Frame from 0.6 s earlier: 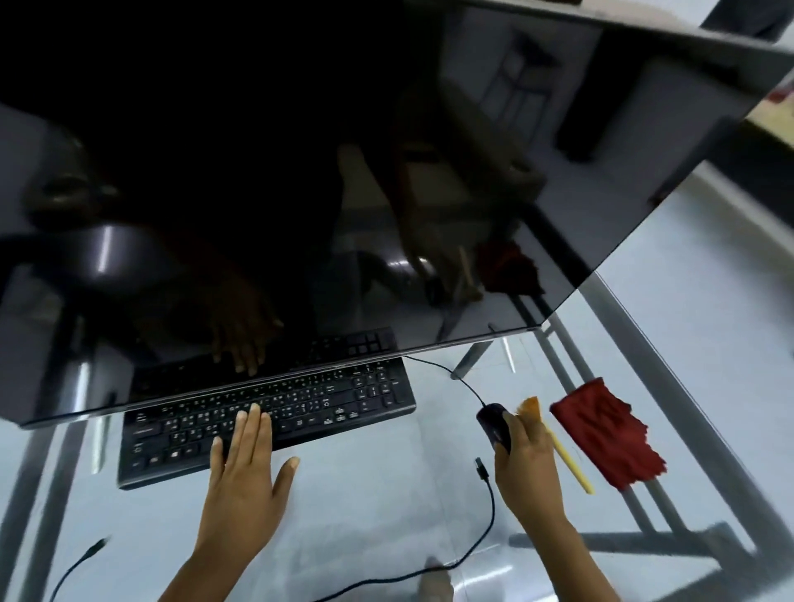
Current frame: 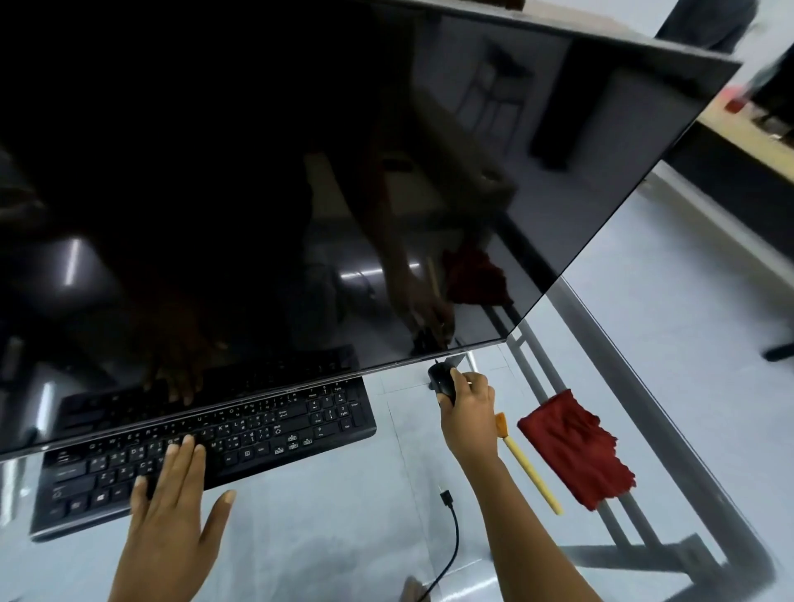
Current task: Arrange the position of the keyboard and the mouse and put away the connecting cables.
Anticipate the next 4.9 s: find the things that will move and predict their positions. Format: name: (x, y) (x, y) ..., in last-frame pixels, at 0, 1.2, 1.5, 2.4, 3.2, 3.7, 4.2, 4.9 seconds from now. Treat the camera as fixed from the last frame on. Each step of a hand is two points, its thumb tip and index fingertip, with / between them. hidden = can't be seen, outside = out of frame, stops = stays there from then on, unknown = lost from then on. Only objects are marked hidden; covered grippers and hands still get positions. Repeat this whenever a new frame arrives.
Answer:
black keyboard: (205, 452) (230, 444) stops
black USB cable: (437, 581) outside outside hidden hidden hidden hidden (251, 372)
left hand: (235, 487)/(201, 455) outside (8, 557)/(18, 557) unknown
right hand: (446, 390)/(456, 368) (158, 538)/(162, 507) (32, 576)/(71, 495) (338, 359)/(281, 413) (153, 252)/(88, 268) unknown

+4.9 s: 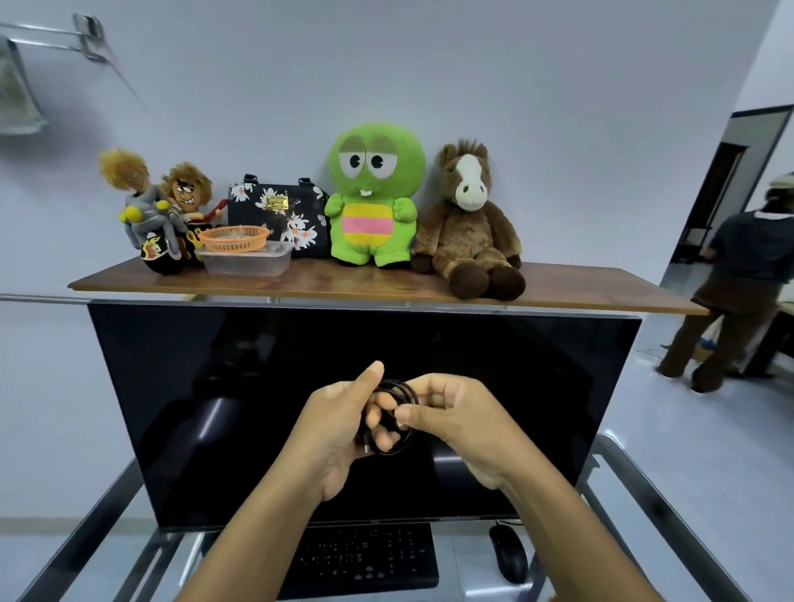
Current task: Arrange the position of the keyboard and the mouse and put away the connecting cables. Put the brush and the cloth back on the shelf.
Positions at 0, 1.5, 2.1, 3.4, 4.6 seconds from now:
black USB cable: (390, 417) (463, 547) (465, 544) hidden hidden
yellow-handled brush: outside outside outside (681, 274) (549, 295)
red cloth: outside outside outside (753, 271) (597, 288)
left hand: (383, 359)/(391, 398) (469, 564)/(468, 567) outside (673, 246)/(656, 262) (541, 284)/(536, 291)
right hand: (397, 410)/(391, 400) (483, 563)/(482, 560) outside (732, 219)/(733, 216) (560, 283)/(551, 277)

